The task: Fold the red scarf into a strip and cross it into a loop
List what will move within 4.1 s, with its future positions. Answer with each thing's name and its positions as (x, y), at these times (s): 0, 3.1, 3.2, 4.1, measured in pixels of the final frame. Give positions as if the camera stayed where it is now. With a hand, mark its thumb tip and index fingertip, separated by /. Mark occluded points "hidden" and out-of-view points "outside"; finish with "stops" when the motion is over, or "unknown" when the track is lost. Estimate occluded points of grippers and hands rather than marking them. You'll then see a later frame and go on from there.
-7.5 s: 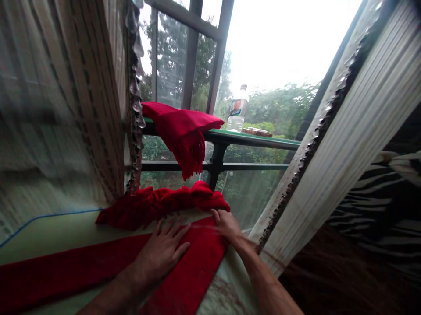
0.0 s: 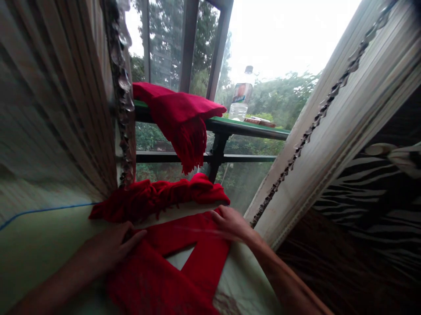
red fringed scarf strip: (176, 234) (175, 238) (175, 238) (162, 242)
left hand: (147, 230)/(134, 240) (149, 261)/(162, 234) (149, 260)/(163, 234) (125, 241)/(112, 248)

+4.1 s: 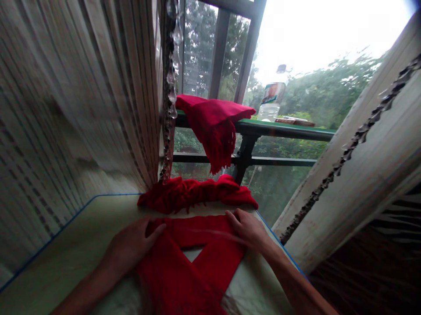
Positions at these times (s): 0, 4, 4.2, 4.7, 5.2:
red fringed scarf strip: (192, 232) (189, 241) (188, 241) (189, 238) (194, 233)
left hand: (163, 224)/(153, 230) (173, 243)/(182, 232) (169, 240)/(179, 232) (168, 242)/(178, 234) (168, 243)/(182, 224)
right hand: (227, 212)/(235, 223) outside outside outside outside/(180, 273)

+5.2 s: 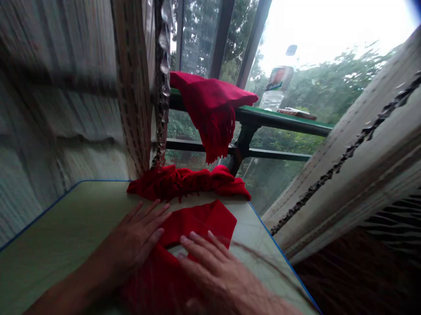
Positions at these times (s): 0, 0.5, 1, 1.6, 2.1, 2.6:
red fringed scarf strip: (184, 223) (187, 218) (190, 222) (190, 258) (187, 220) (187, 223)
left hand: (157, 232)/(172, 214) (162, 228)/(173, 209) (180, 233)/(187, 214) (195, 229)/(199, 210) (171, 229)/(175, 210) (174, 230)/(176, 210)
right hand: outside/(167, 264) (164, 281)/(161, 239) (203, 216)/(203, 204) (203, 209)/(202, 203) (207, 209)/(207, 207) (206, 209)/(204, 200)

